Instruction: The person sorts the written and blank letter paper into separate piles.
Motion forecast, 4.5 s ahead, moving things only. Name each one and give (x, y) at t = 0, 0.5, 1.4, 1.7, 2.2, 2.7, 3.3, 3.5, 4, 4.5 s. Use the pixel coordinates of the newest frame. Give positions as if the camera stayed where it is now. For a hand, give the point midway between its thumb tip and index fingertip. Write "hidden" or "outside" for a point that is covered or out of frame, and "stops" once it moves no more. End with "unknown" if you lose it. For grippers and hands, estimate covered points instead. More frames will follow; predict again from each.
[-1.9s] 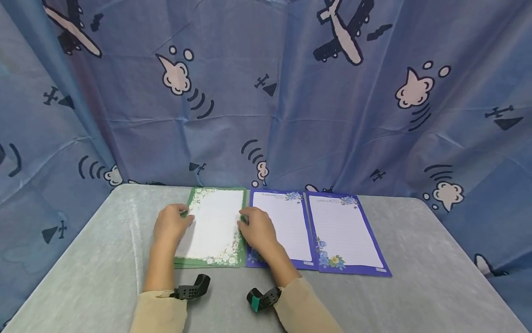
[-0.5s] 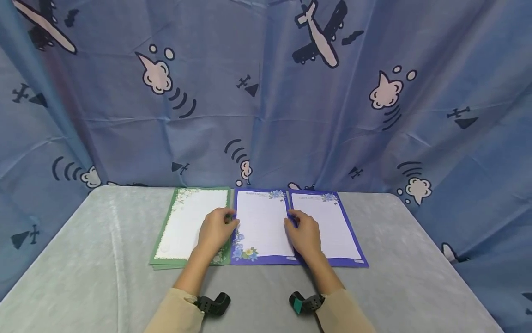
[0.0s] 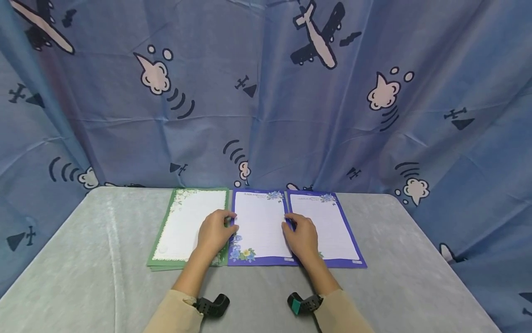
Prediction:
blue-bordered floral letter paper: (261, 227) (261, 225) (263, 220) (266, 217) (279, 210) (305, 199) (322, 205) (321, 210) (318, 222) (318, 224)
left hand: (246, 221) (246, 222) (247, 213) (252, 210) (263, 202) (291, 194) (305, 201) (305, 207) (298, 215) (304, 228)
right hand: (293, 219) (293, 218) (296, 213) (300, 209) (313, 201) (336, 194) (360, 197) (358, 199) (352, 211) (353, 218)

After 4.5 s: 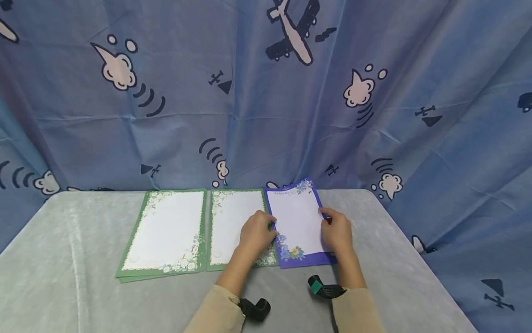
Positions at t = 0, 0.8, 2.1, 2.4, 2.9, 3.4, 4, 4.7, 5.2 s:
green-bordered floral letter paper: (238, 226) (238, 226) (238, 226) (238, 226) (238, 226) (239, 228) (239, 230) (234, 224) (221, 218)
left hand: (284, 226) (288, 226) (289, 224) (279, 216) (232, 216) (226, 220) (227, 222) (224, 210) (207, 204)
right hand: (332, 214) (331, 217) (326, 215) (306, 207) (281, 211) (273, 221) (274, 221) (273, 214) (264, 211)

